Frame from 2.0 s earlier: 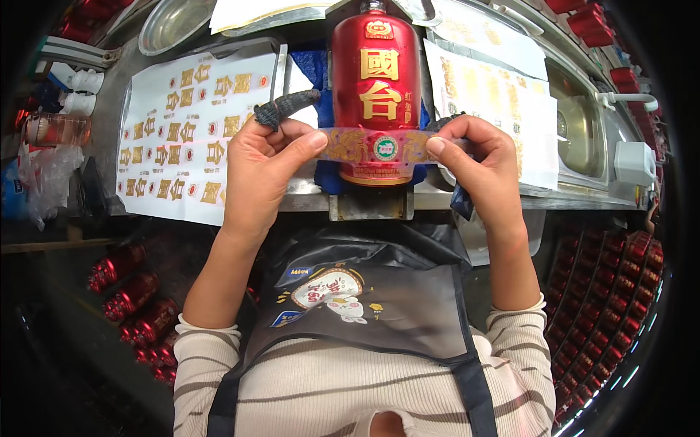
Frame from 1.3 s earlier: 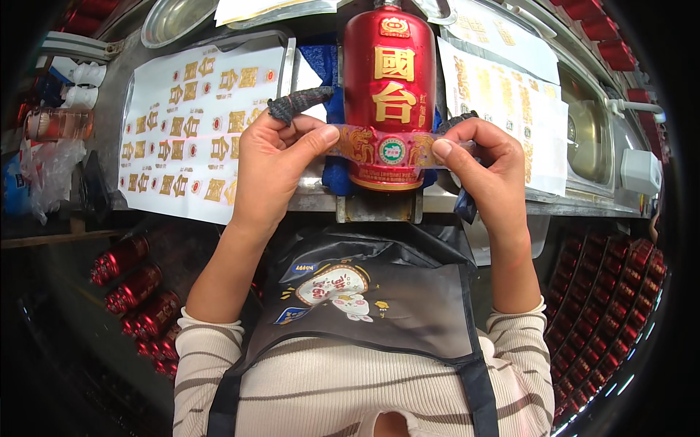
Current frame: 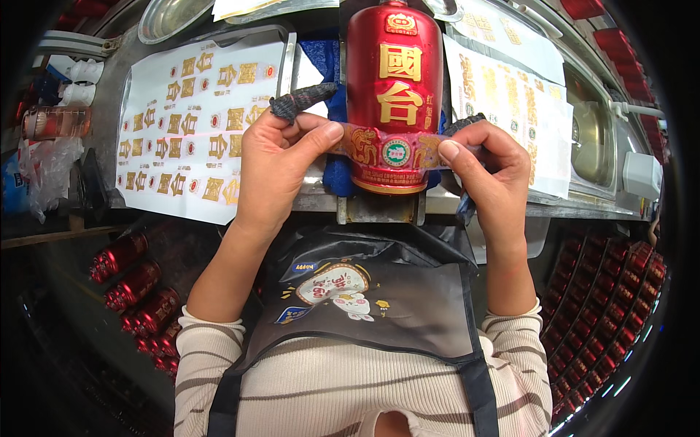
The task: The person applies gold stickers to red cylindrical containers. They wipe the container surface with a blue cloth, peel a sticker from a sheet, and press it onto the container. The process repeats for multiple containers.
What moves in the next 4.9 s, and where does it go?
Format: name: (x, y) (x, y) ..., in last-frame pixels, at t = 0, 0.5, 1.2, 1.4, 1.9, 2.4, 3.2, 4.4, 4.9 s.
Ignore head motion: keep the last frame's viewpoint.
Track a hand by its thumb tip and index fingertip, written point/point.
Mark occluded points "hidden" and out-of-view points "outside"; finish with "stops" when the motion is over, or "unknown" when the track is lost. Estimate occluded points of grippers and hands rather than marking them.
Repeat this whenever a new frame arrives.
blue wiping cloth pad: (464, 208) (464, 198) (457, 203) (454, 204) (449, 217) (450, 219) (447, 225) (462, 170) (457, 163)
left hand: (335, 129)/(331, 120) (330, 117)/(308, 78) (396, 139)/(358, 90) (394, 139)/(357, 93) (371, 163)/(348, 93) (374, 157)/(357, 94) (380, 167)/(353, 91) (369, 165)/(333, 93) (367, 184)/(334, 100)
right hand: (442, 146)/(447, 150) (451, 135)/(449, 126) (430, 134)/(438, 108) (425, 134)/(436, 110) (419, 160)/(442, 106) (428, 155)/(441, 109) (417, 161)/(438, 110) (454, 155)/(466, 141) (450, 152)/(463, 139)

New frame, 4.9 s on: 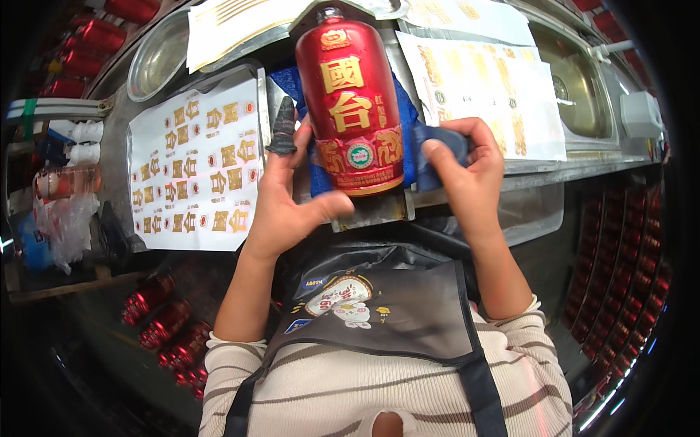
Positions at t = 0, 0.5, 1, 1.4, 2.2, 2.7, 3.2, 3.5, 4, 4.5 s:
gold dragon sticker band: (359, 153) (369, 149) (366, 150) (387, 148) (378, 143) (376, 149) (362, 155) (365, 157) (364, 154) (359, 156)
blue wiping cloth pad: (437, 153) (371, 188) (398, 276) (436, 153) (380, 171) (420, 92) (416, 121) (405, 149) (415, 207) (423, 152)
left hand: (352, 192)/(308, 121) (368, 182)/(318, 108) (377, 185)/(331, 108) (379, 138)/(349, 114) (285, 176)/(270, 104) (386, 184)/(344, 102) (356, 188)/(301, 116) (387, 184)/(313, 94) (356, 161)/(310, 105) (369, 193)/(314, 114)
right hand: (428, 143)/(438, 128) (386, 229)/(366, 209) (394, 281)/(365, 262) (432, 146)/(451, 127) (379, 211)/(358, 205) (407, 107)/(417, 81) (413, 132)/(418, 113) (411, 168)/(416, 154) (378, 147)/(408, 139) (422, 151)/(418, 112)

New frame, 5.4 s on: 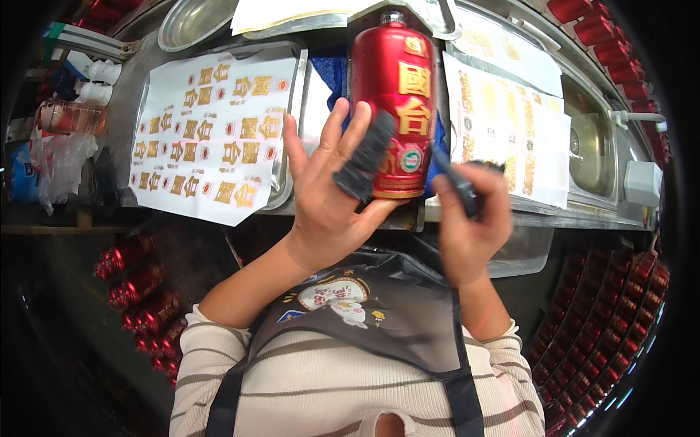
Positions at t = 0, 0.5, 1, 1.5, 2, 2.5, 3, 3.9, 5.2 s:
red bottle with gold characters: (394, 107) (399, 101) (396, 107) (397, 106) (426, 95) (211, 336) (245, 411) hidden hidden
gold dragon sticker band: (402, 160) (395, 149) (390, 157) (388, 157) (421, 124) hidden hidden hidden hidden
blue wiping cloth pad: (455, 179) (411, 163) (470, 193) (443, 210) hidden hidden hidden (472, 175) hidden
left hand: (390, 194)/(386, 127) (383, 186)/(379, 127) (382, 193)/(337, 101) (368, 118)/(339, 80) outside/(385, 0) (200, 339)/(193, 338) (238, 416)/(245, 421) (148, 44)/(130, 50) (241, 35)/(262, 43)
right hand: (437, 180)/(456, 164) (420, 189)/(411, 167) (478, 154)/(473, 152) (428, 149)/(449, 129) (411, 169)/(447, 84) (302, 205)/(201, 181) (301, 94)/(237, 66) (433, 133)/(425, 65) (256, 184)/(301, 61)

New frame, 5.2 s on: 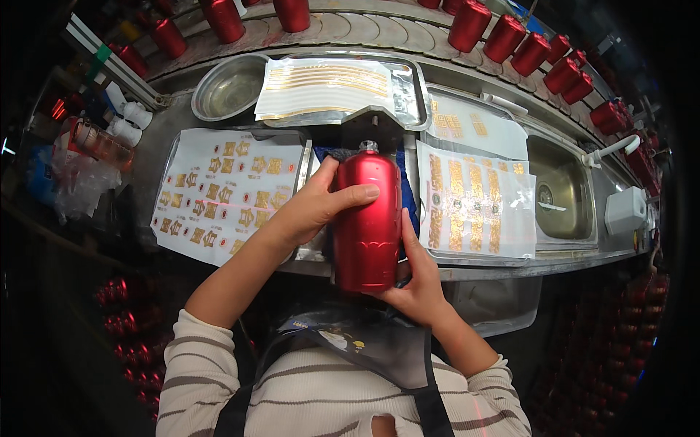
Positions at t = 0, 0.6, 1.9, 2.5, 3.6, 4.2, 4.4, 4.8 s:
blue wiping cloth pad: hidden (422, 264) (433, 145) (426, 288) stops
plain red bottle: (366, 219) (379, 181) stops
thin gold sticker strip: hidden hidden (410, 98) (379, 244) (383, 242) (384, 240) (385, 240) (379, 239)
left hand: (377, 187)/(363, 166) (338, 151)/(316, 133) (419, 84)/(415, 56) (351, 244)/(340, 217) (352, 236)/(339, 202) (355, 264)/(350, 253) (352, 262)/(347, 249) (356, 260)/(369, 251)
right hand: (363, 286)/(404, 207) (396, 267)/(417, 204) (400, 110)/(387, 83) (408, 248)/(416, 253) (412, 243)/(417, 248) (413, 243)/(420, 249) (414, 245)/(421, 248) (411, 240)/(416, 243)

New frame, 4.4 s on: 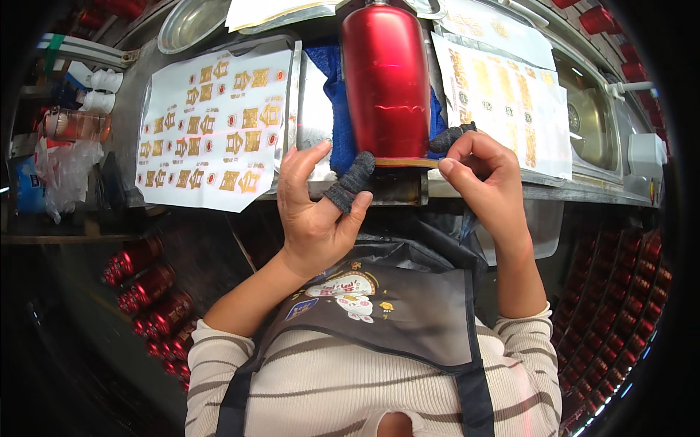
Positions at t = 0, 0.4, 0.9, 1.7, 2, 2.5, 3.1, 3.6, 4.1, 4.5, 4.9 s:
blue wiping cloth pad: (466, 224) (463, 222) (463, 228) (471, 212) (468, 215) (483, 228) (468, 219) (477, 224) (468, 218) (471, 226) (470, 219)
left hand: (364, 196)/(355, 180) (368, 192)/(385, 176) (378, 177)/(362, 119) (377, 190)/(389, 166) (394, 168)/(395, 112) (367, 195)/(363, 167) (392, 172)/(380, 112) (370, 195)/(362, 167) (390, 169)/(399, 120) (362, 193)/(348, 165) (374, 185)/(392, 167)
right hand: (443, 165)/(452, 170) (438, 159)/(445, 164) (432, 178)/(441, 178) (437, 162)/(443, 163) (437, 172)/(438, 166) (455, 174)/(461, 173) (436, 172)/(443, 170) (450, 169)/(454, 170) (435, 166)/(440, 168) (442, 170)/(448, 172) (441, 162)/(444, 167)

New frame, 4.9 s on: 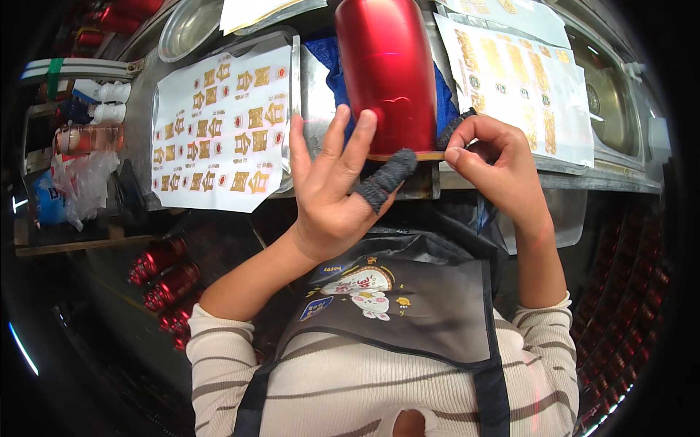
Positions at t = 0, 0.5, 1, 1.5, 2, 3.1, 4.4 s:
blue wiping cloth pad: (483, 212) (476, 218) (479, 213) (471, 213) hidden hidden (448, 204)
thin gold sticker strip: (418, 156) (402, 159) (411, 157) (395, 159) (407, 158) (404, 156) (396, 152)
left hand: (381, 179)/(396, 159) (385, 175)/(368, 127) (377, 181)/(387, 160) (392, 166)/(371, 111) (366, 190)/(358, 160) (365, 186)/(354, 158) (392, 149)/(380, 102)
right hand: (449, 150)/(453, 156) (438, 161)/(445, 162) (441, 157)/(449, 161) (432, 154)/(439, 158) (378, 156)/(433, 121) (376, 157)/(421, 112) (426, 191)/(426, 167)

